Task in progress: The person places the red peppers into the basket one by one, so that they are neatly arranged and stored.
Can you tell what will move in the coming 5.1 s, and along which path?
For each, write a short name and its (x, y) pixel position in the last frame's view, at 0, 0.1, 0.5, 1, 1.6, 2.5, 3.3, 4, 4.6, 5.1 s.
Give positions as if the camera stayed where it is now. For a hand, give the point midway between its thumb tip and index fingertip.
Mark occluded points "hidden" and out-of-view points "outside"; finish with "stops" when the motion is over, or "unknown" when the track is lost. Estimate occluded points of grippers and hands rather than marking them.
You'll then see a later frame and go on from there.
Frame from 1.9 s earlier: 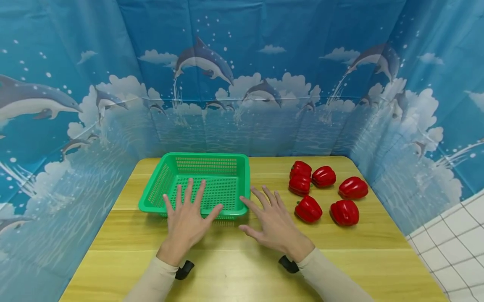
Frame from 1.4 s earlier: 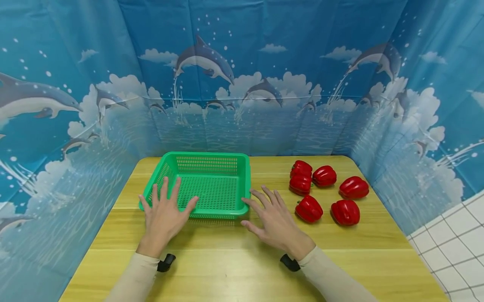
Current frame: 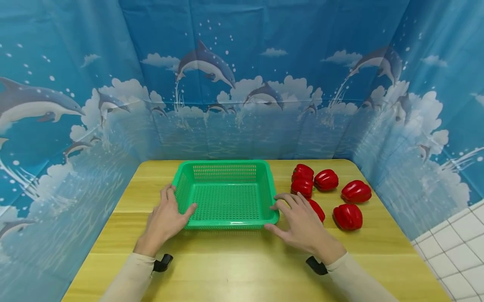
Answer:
green plastic basket: (225, 195) (227, 195) (234, 196) stops
red bell pepper: (316, 211) (316, 211) (316, 211) (316, 211) (310, 212) (308, 196) (283, 173) (257, 172) (233, 175) (219, 179)
left hand: (192, 194) (194, 195) (201, 195) stops
right hand: (276, 218) (278, 219) (287, 218) (305, 202) (308, 210) (308, 197) (283, 172) (258, 172) (235, 176) (221, 180)

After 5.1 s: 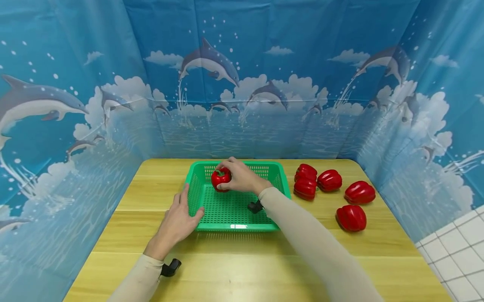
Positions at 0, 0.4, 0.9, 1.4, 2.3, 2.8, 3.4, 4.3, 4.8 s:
red bell pepper: (222, 180) (213, 182) (208, 184) stops
right hand: (224, 179) (217, 181) (212, 184) (216, 179) (259, 174) (302, 174) (310, 186) stops

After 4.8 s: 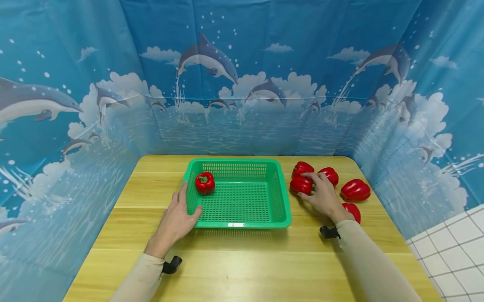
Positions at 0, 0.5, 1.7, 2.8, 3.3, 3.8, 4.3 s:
red bell pepper: (301, 185) (302, 185) (300, 178) (280, 167) (268, 166) (256, 166) (246, 167)
right hand: (309, 185) (309, 184) (308, 177) (287, 168) (274, 165) (261, 164) (251, 166)

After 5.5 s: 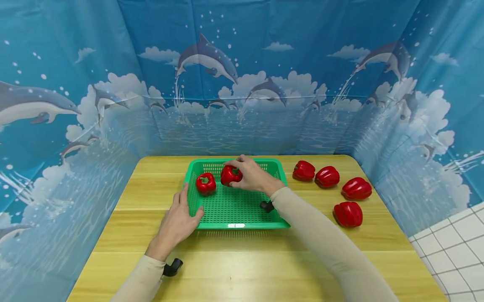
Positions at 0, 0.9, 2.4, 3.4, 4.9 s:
right hand: (234, 174) (229, 180) (241, 175) (281, 164) (303, 168)

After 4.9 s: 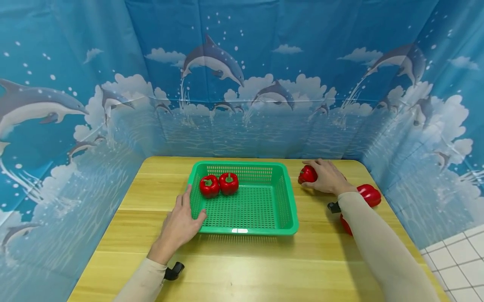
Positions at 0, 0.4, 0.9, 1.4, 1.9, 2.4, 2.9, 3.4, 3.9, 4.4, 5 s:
red bell pepper: (309, 174) (308, 175) (308, 176) (305, 176) (304, 177) (303, 178) (302, 174) (301, 170) (296, 167) (287, 165) (277, 166)
right hand: (310, 173) (311, 174) (310, 174) (308, 175) (308, 176) (308, 177) (307, 174) (305, 169) (300, 166) (289, 165) (279, 166)

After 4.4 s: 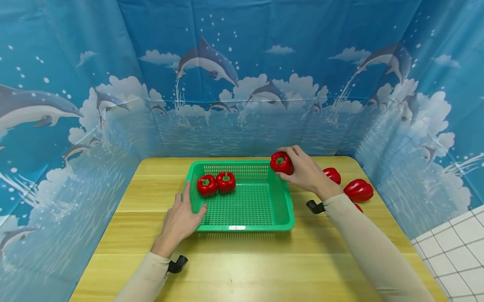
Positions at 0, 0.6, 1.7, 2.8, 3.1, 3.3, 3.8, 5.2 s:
red bell pepper: (282, 163) (272, 164) (258, 167) (249, 172) (248, 176) (248, 178) (245, 181) (245, 182)
right hand: (284, 162) (275, 164) (259, 167) (252, 173) (251, 176) (251, 178) (249, 182) (253, 176)

